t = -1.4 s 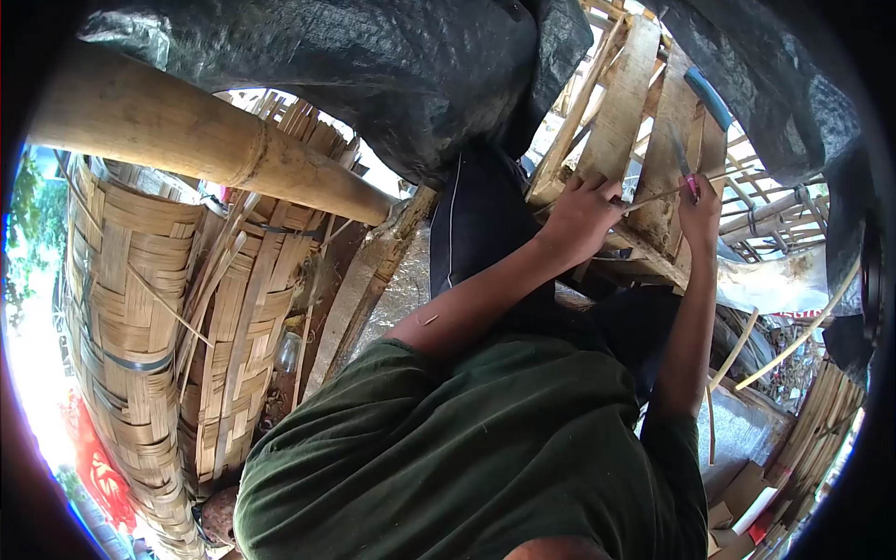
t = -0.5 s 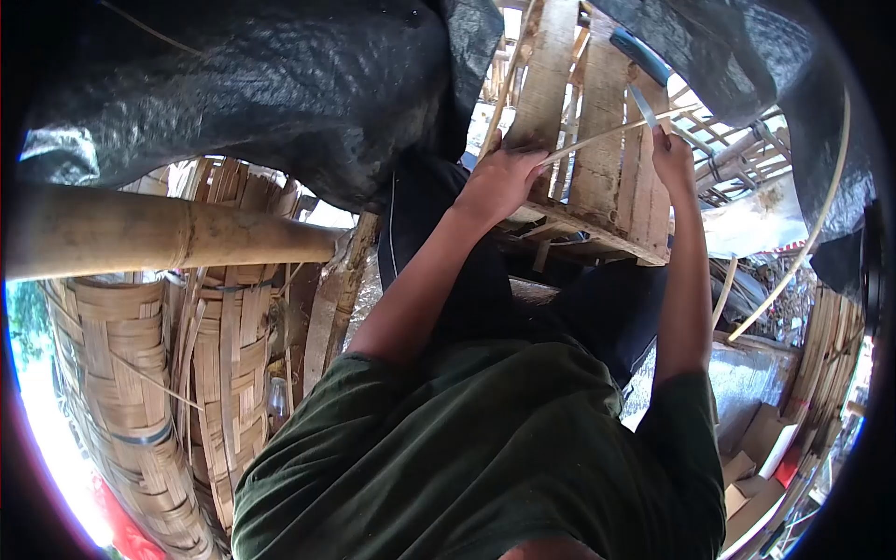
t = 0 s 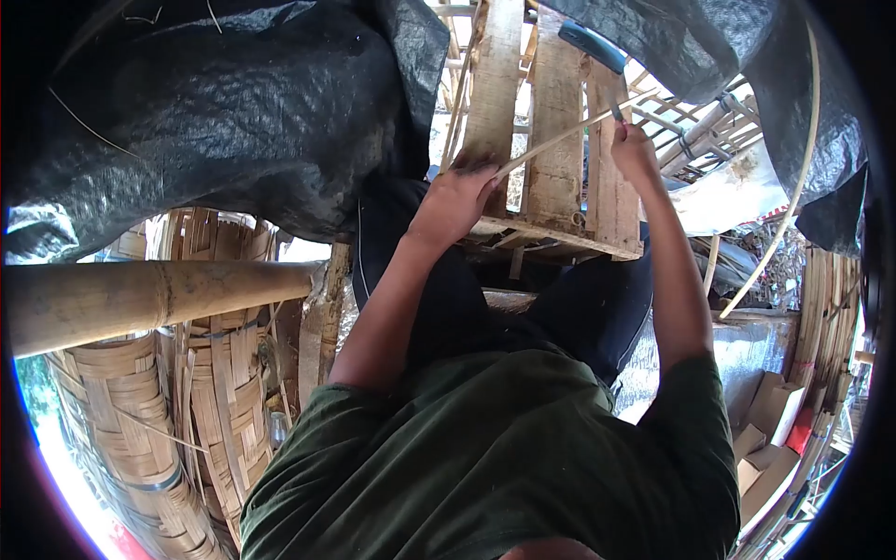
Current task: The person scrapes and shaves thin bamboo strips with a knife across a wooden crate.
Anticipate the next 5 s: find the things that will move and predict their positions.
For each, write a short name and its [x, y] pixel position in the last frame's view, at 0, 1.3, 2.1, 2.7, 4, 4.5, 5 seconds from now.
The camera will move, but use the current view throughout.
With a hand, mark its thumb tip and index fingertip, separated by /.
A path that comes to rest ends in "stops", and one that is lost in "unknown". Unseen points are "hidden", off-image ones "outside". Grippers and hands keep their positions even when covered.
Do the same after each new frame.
thin bamboo strip: [571, 132] [594, 124] [590, 124] [587, 124] [589, 126] [587, 120] [585, 120]
pink-handled knife: [617, 115] [642, 112] [624, 110] [584, 115] [601, 122] [601, 116] [585, 127]
right hand: [617, 120]/[618, 131] [642, 106]/[636, 128] [617, 106]/[618, 132] [589, 120]/[601, 140] [608, 127]/[613, 155] [609, 119]/[615, 142] [590, 139]/[594, 166]

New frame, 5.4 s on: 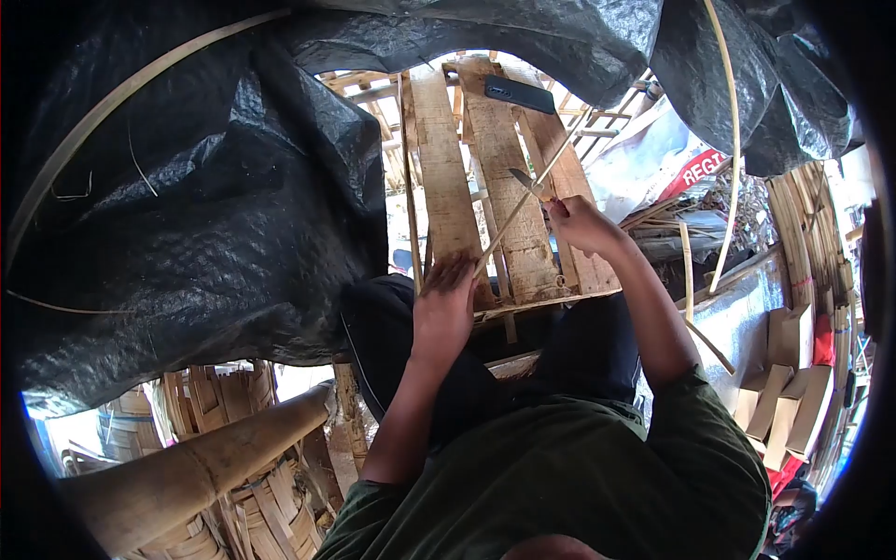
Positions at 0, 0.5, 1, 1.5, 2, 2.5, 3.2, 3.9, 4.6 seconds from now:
thin bamboo strip: [529, 192] [525, 190] [532, 190] [539, 191] [523, 202] [526, 216] [552, 200] [615, 228] [617, 252]
pink-handled knife: [538, 190] [536, 190] [522, 200] [569, 144] [532, 212] [537, 216] [579, 222] [622, 215] [621, 226]
left hand: [472, 281]/[471, 260] [468, 278]/[469, 259] [470, 282]/[469, 263] [475, 283]/[474, 262] [461, 289]/[456, 268] [470, 308]/[454, 299] [495, 289]/[489, 277] [580, 341]/[580, 316] [608, 375]/[593, 339]
right hand: [548, 206]/[559, 227] [550, 191]/[565, 211] [533, 211]/[548, 234] [557, 164]/[567, 190] [540, 215]/[547, 234] [554, 227]/[556, 245] [591, 233]/[589, 259] [606, 223]/[606, 236] [595, 243]/[601, 244]

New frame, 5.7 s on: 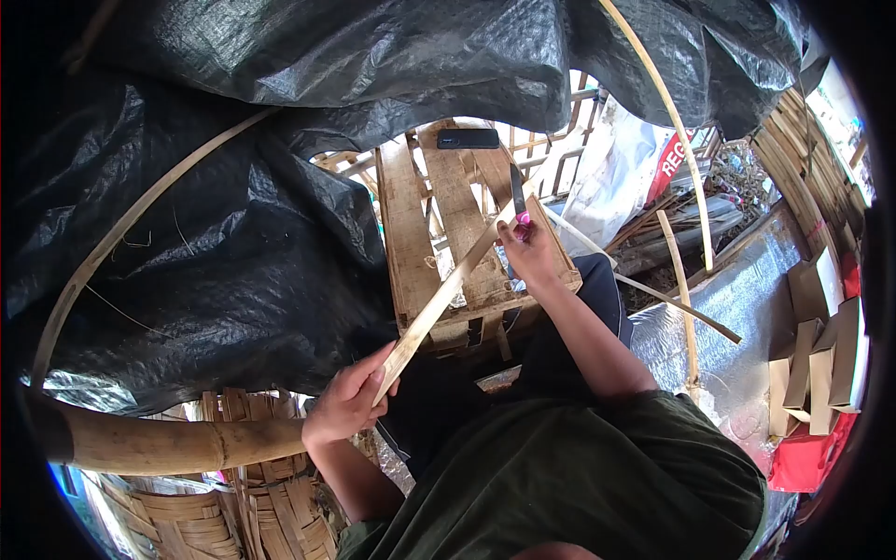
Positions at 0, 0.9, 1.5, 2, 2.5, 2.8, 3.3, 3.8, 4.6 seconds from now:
thin bamboo strip: [469, 262] [490, 210] [484, 190] [473, 199] [452, 234] [455, 239] [472, 236] [470, 224] [463, 210]
pink-handled knife: [519, 203] [516, 147] [496, 174] [477, 216] [464, 245] [474, 250] [479, 250] [495, 240] [470, 213]
left hand: [385, 378]/[395, 341] [442, 333]/[436, 292] [423, 294]/[422, 279] [421, 288]/[415, 280] [420, 304]/[410, 300] [429, 324]/[413, 321] [440, 327]/[426, 327] [437, 298]/[428, 295] [428, 279]/[428, 276]
right hand: [498, 226]/[509, 234] [498, 174]/[507, 179] [514, 180]/[514, 193] [479, 221]/[493, 237] [476, 248]/[490, 262] [484, 253]/[500, 267] [491, 257]/[503, 266] [512, 250]/[514, 263] [476, 217]/[489, 228]

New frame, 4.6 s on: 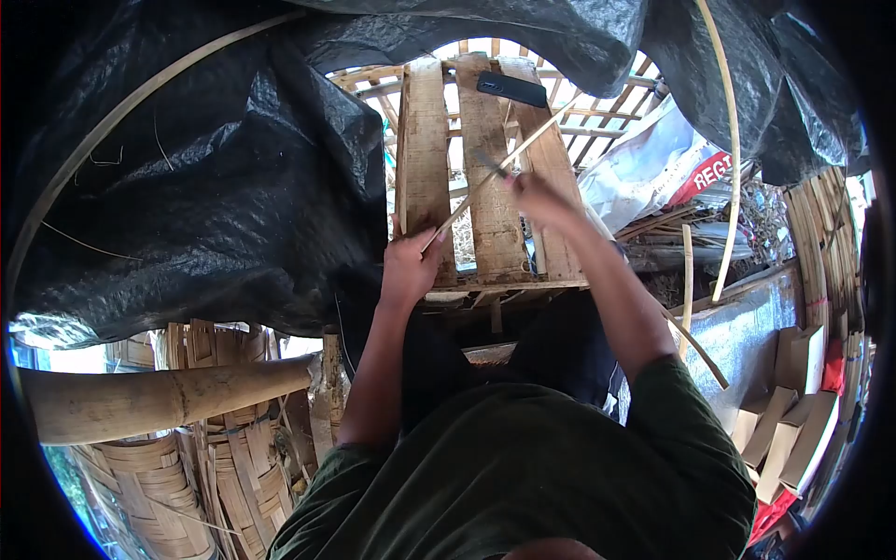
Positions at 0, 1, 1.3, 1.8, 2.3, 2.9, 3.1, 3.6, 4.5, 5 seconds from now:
thin bamboo strip: [497, 169] [498, 169] [499, 167] [497, 160] [498, 160] [499, 162] [500, 161] [507, 172] [543, 180] [592, 232]
pink-handled knife: [501, 172] [494, 176] [534, 103] [514, 96] [370, 110] [518, 134] [513, 139] [522, 151] [579, 175] [607, 193]
left hand: [440, 238]/[439, 234] [441, 233]/[436, 234] [442, 238]/[438, 236] [437, 233]/[435, 223] [434, 235]/[435, 227] [441, 232]/[437, 232] [439, 235]/[437, 238] [438, 230]/[431, 245] [485, 270]/[476, 283] [565, 345]/[557, 333]
right hand: [508, 179]/[518, 195] [494, 180]/[510, 195] [531, 118]/[547, 120] [523, 107]/[534, 105] [371, 128]/[393, 77] [522, 133]/[534, 139] [514, 139]/[533, 156] [527, 161]/[534, 172] [589, 194]/[586, 201] [583, 213]/[588, 228]

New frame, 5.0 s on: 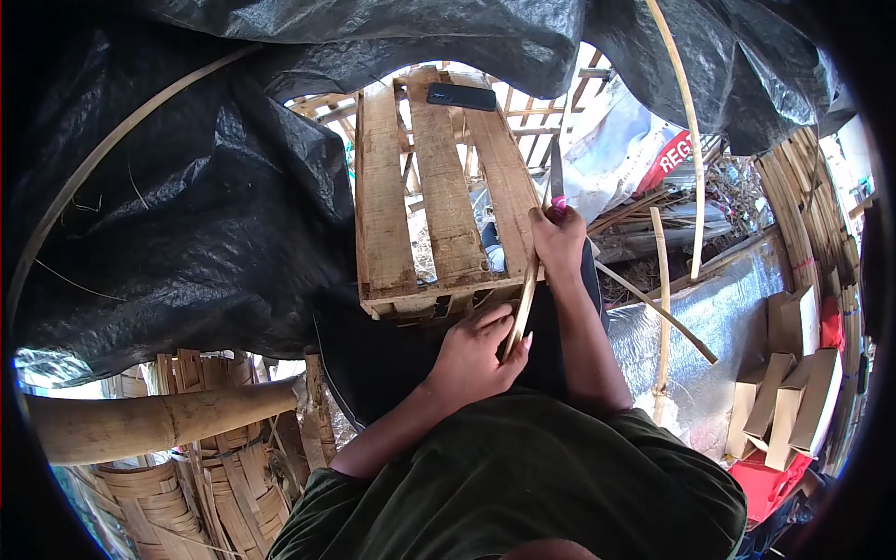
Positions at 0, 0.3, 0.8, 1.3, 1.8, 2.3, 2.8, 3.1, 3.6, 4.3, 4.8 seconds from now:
thin bamboo strip: [542, 224] [540, 228] [497, 171] [488, 155] [483, 153] [481, 154] [477, 177] [478, 173] [480, 174] [484, 168] [479, 166]
pink-handled knife: [557, 185] [555, 182] [541, 190] [524, 166] [482, 164] [492, 155] [495, 161] [508, 151] [518, 132] [507, 154] [483, 164]
left hand: [524, 337]/[515, 326] [521, 336]/[509, 332] [451, 251]/[449, 245] [431, 238]/[431, 230] [429, 238]/[429, 234] [431, 236]/[429, 233] [441, 246]/[431, 242] stops
right hand: [535, 207]/[542, 222] [537, 203]/[541, 213] [532, 205]/[532, 219] [539, 175]/[532, 190] [484, 164]/[504, 180] [494, 153]/[511, 168] [499, 162]/[515, 174] [515, 161]/[521, 168] [520, 131]/[534, 146] [505, 154]/[522, 173] [491, 167]/[510, 182]

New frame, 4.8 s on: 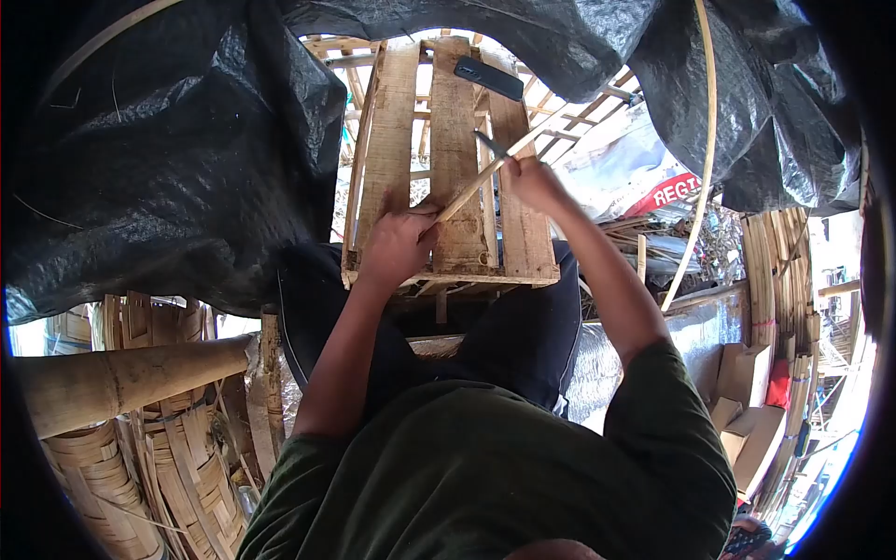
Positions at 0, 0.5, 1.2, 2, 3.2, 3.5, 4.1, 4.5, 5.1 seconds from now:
thin bamboo strip: [507, 155] [504, 158] [499, 163] [498, 163] [492, 169] [493, 166] [506, 154] [506, 154] [498, 160]
pink-handled knife: [500, 153] [502, 152] [484, 166] [515, 150] [478, 152] [521, 136] [540, 127] stops
right hand: [509, 158]/[521, 178] [509, 157]/[522, 175] [493, 169]/[508, 189] [512, 157]/[521, 182] [484, 160]/[493, 178] [528, 137]/[536, 152] [543, 130]/[549, 151] [550, 134]/[557, 158] [544, 128]/[554, 152]

